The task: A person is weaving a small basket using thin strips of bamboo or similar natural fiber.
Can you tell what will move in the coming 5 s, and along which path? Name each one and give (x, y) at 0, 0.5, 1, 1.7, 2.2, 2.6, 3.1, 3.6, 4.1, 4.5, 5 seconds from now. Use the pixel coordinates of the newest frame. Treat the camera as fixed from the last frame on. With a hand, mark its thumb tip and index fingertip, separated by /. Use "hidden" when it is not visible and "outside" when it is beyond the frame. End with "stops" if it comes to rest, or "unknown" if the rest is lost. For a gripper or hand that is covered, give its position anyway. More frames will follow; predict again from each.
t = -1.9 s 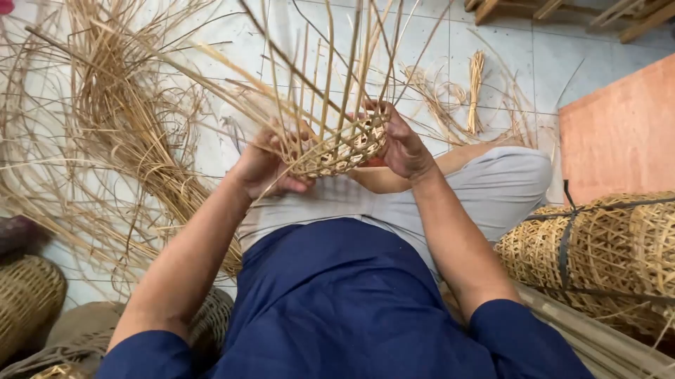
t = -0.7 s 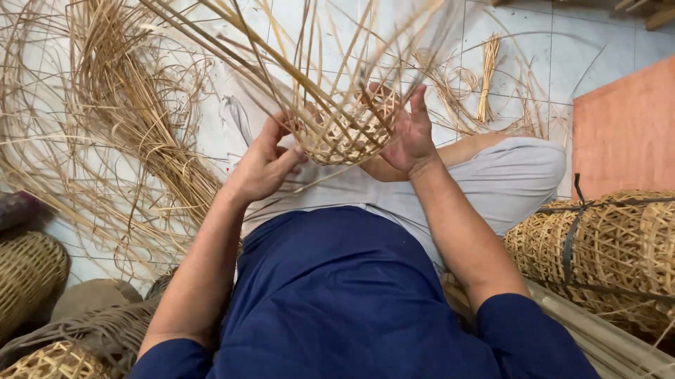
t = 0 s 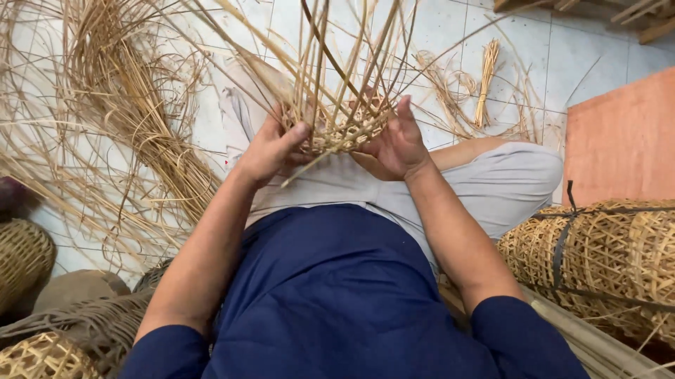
small unfinished woven bamboo basket: (337, 126) (307, 132) (364, 168) (393, 177) (426, 186) (425, 187) (422, 187) (423, 190) (420, 188) (424, 192) (425, 194)
left hand: (307, 122)/(296, 97) (242, 113)/(254, 108) (275, 153)/(289, 140) (397, 167)/(406, 135) (430, 178)/(435, 155) (428, 184)/(432, 166) (433, 190)/(423, 171) (431, 195)/(434, 170) (432, 195)/(426, 165) (417, 181)/(409, 169) (409, 172)/(407, 166)
right hand: (409, 98)/(359, 95) (336, 151)/(354, 95) (361, 195)/(408, 120) (407, 192)/(441, 147) (469, 178)/(475, 159) (447, 175)/(444, 176) (438, 176)/(434, 178) (456, 169)/(445, 162) (449, 186)/(438, 184) (467, 186)/(439, 180) (461, 181)/(433, 181)

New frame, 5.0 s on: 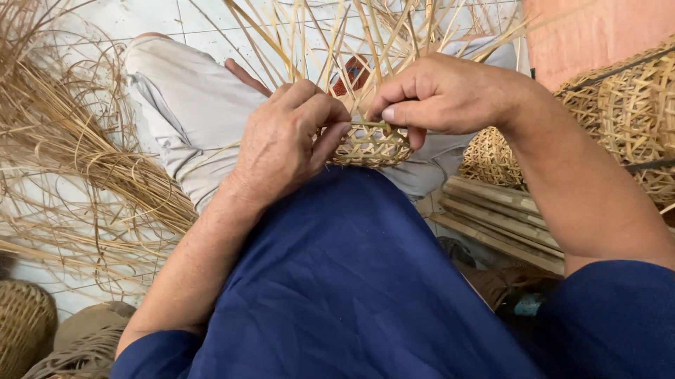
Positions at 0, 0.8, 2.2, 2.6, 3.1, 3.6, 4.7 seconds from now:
small unfinished woven bamboo basket: (366, 142) (369, 144) (348, 143) (346, 134) (344, 132) (338, 131) (345, 133)
left hand: (343, 125)/(338, 119) (343, 132)/(339, 121) (336, 68)/(350, 75) (330, 68)/(326, 69) (318, 83)/(329, 69) (314, 88)/(299, 58) (221, 159)/(220, 158)
right hand: (397, 119)/(373, 129) (386, 127)/(392, 135) (365, 128)/(386, 132) (369, 119)/(362, 121) (364, 112)/(362, 112) (362, 115)/(360, 115) (370, 117)/(361, 118)

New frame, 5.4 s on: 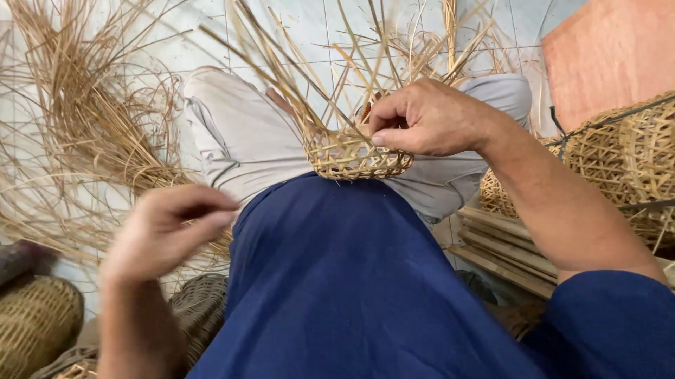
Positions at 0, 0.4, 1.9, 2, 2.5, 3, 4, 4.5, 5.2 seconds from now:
small unfinished woven bamboo basket: (359, 154) (359, 158) (357, 149) (355, 148) (358, 150) (361, 148) (364, 148) (365, 149) (373, 143)
left hand: (227, 223)/(237, 211) (348, 139)/(341, 120) (105, 177)/(112, 166) (190, 172)/(199, 158) (352, 112)/(358, 102) (354, 118)/(350, 114) (355, 150)/(356, 134) (359, 155)/(357, 129) (367, 161)/(365, 116)
right hand: (386, 139)/(382, 145) (382, 142)/(379, 144) (376, 139)/(372, 143) (373, 142)/(371, 145) (370, 145)/(371, 143) (374, 141)/(374, 144) (378, 132)/(370, 137) (376, 133)/(376, 142) (382, 153)/(381, 129)

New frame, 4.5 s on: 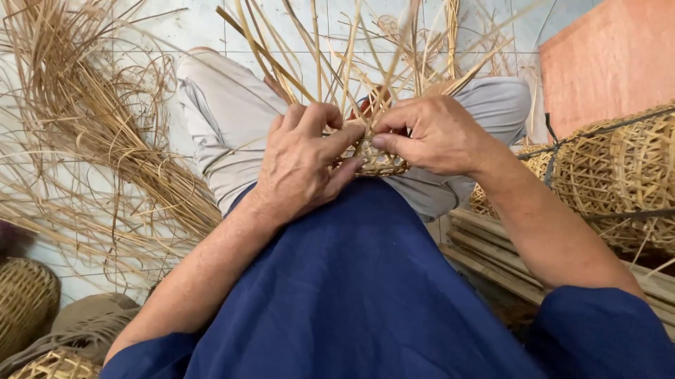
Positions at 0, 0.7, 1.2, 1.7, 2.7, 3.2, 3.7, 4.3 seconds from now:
small unfinished woven bamboo basket: (366, 152) (373, 145) (375, 145) (369, 149) (373, 156) (375, 156) (381, 158) (379, 160)
left hand: (359, 157)/(358, 131) (366, 163)/(367, 118) (369, 161)/(368, 124) (377, 165)/(368, 116) (360, 174)/(368, 132) (362, 176)/(371, 130) (357, 148)/(350, 138) (350, 131)/(343, 129)
right hand: (378, 136)/(377, 144) (383, 156)/(383, 131) (386, 153)/(374, 121) (387, 130)/(364, 115) (388, 133)/(397, 132) (388, 125)/(381, 117) (397, 133)/(383, 140) (388, 141)/(379, 143)

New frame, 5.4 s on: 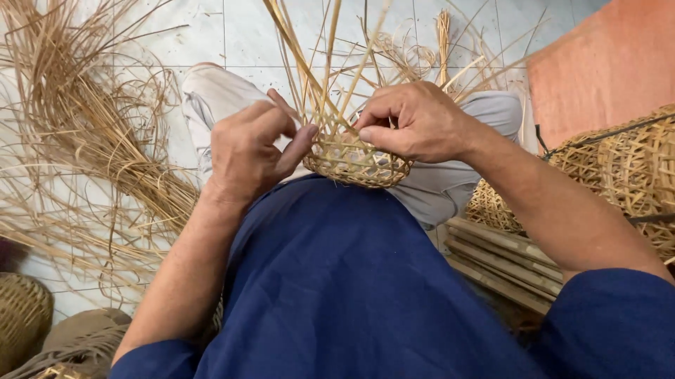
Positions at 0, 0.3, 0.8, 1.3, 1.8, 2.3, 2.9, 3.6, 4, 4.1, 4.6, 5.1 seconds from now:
small unfinished woven bamboo basket: (359, 158) (360, 159) (356, 166) (362, 160) (361, 159) (362, 154) (367, 164) (367, 158) (370, 159) stops
left hand: (308, 118)/(295, 123) (345, 110)/(360, 98) (313, 116)/(300, 117) (309, 65)/(278, 90) (320, 131)/(331, 90) (313, 132)/(301, 125) (344, 91)/(342, 100) (364, 158)/(352, 123) (352, 162)/(351, 130) (350, 165)/(348, 141) (341, 150)/(333, 159) (336, 154)/(345, 153)
right hand: (367, 132)/(363, 143) (365, 139)/(367, 143) (362, 149)/(362, 155) (373, 140)/(369, 148) (373, 140)/(367, 147) (374, 137)/(371, 144) (379, 146)/(374, 148) (390, 134)/(397, 141) (390, 141)/(406, 149) (384, 140)/(399, 147) (381, 146)/(394, 157) (384, 148)/(388, 156)

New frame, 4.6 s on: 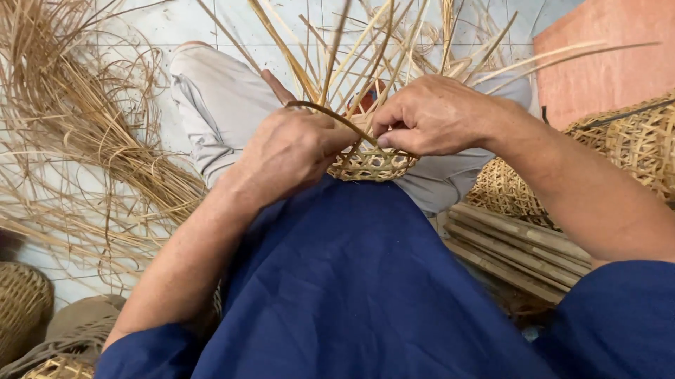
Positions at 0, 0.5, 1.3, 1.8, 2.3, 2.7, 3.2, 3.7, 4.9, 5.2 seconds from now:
left hand: (339, 144)/(331, 153) (334, 148)/(343, 146) (363, 160)/(353, 134) (363, 156)/(356, 133) (362, 158)/(350, 143) (363, 161)/(362, 141) (363, 167)/(365, 148) (358, 156)/(355, 139) (363, 155)/(362, 130) (354, 152)/(355, 136)
right hand: (381, 138)/(394, 150) (384, 140)/(388, 149) (395, 140)/(383, 144) (373, 111)/(376, 113) (356, 125)/(361, 118) (377, 125)/(358, 117) (382, 169)/(360, 137) (548, 9)/outside (396, 125)/(391, 132) (392, 122)/(387, 129)

